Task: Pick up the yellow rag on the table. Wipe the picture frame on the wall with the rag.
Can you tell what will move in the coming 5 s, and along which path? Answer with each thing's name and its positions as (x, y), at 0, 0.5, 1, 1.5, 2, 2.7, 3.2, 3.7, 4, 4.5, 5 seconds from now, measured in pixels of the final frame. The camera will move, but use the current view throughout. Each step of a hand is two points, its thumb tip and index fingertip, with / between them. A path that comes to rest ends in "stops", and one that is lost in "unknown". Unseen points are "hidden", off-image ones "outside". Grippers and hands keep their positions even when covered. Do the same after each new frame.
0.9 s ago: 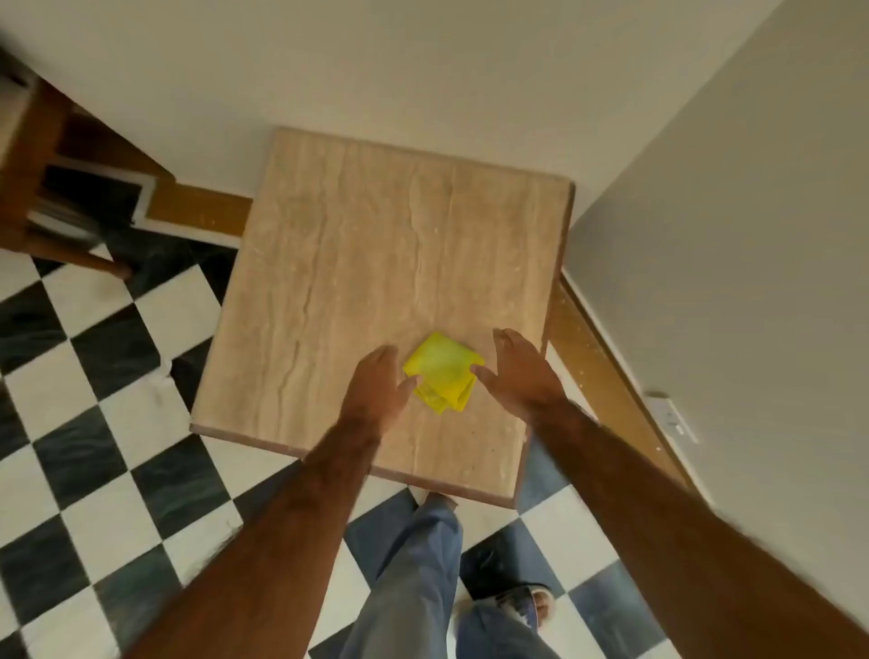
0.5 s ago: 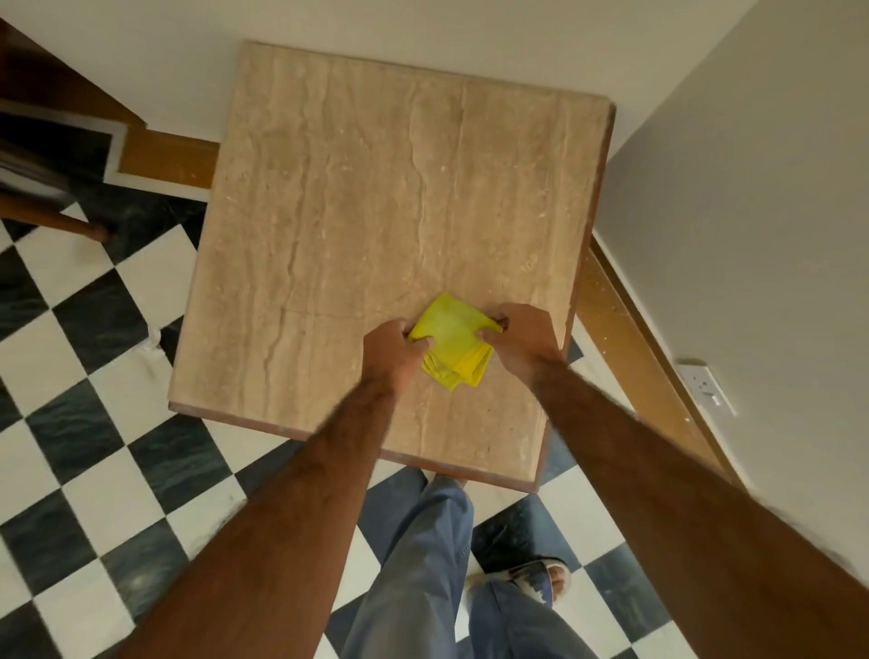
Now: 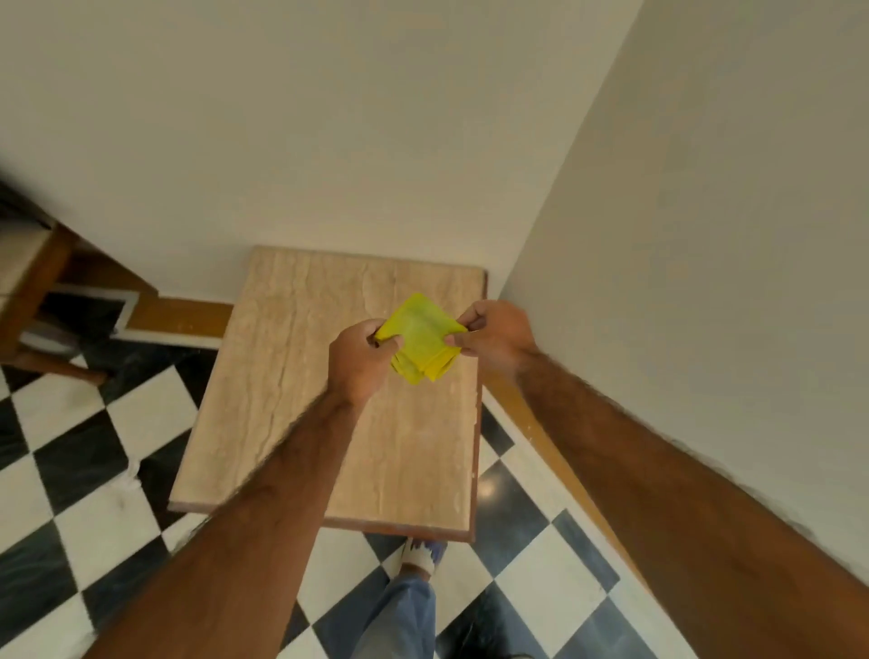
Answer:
folded yellow rag: (421, 336) outside hidden hidden hidden hidden hidden hidden hidden hidden hidden
left hand: (401, 333)/(398, 326) outside unknown
right hand: (451, 341)/(463, 329) outside unknown

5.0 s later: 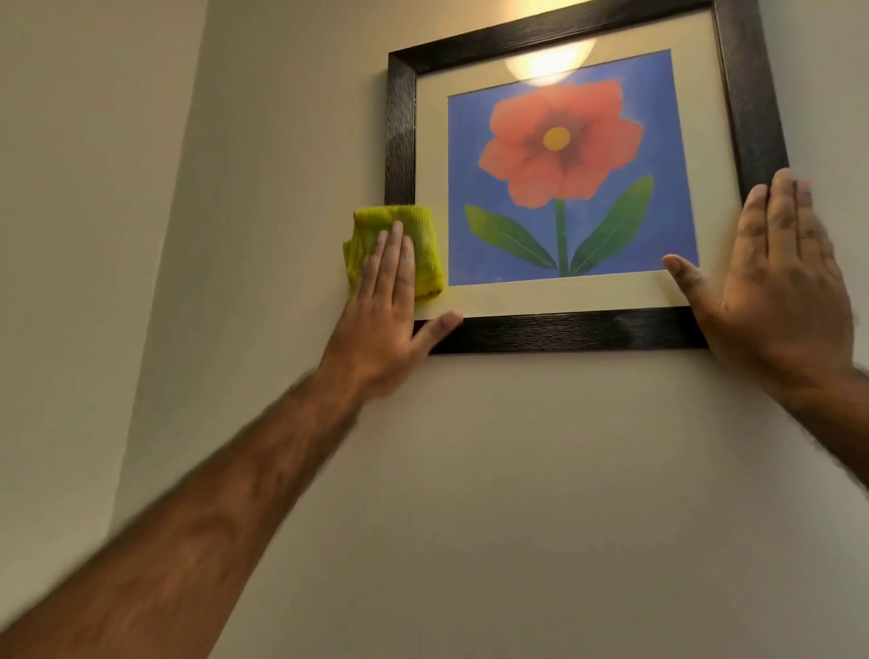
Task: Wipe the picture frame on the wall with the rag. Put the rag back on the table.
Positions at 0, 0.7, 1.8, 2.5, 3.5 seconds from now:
folded yellow rag: (394, 251) (460, 324) (431, 307) (117, 493) hidden
left hand: (455, 321)/(404, 252) (534, 380)/(475, 314) (415, 296)/(386, 289) (23, 482)/(31, 480) unknown
right hand: (682, 254)/(781, 183) (683, 257)/(784, 187) (591, 279)/(632, 206) (165, 481)/(195, 478) unknown

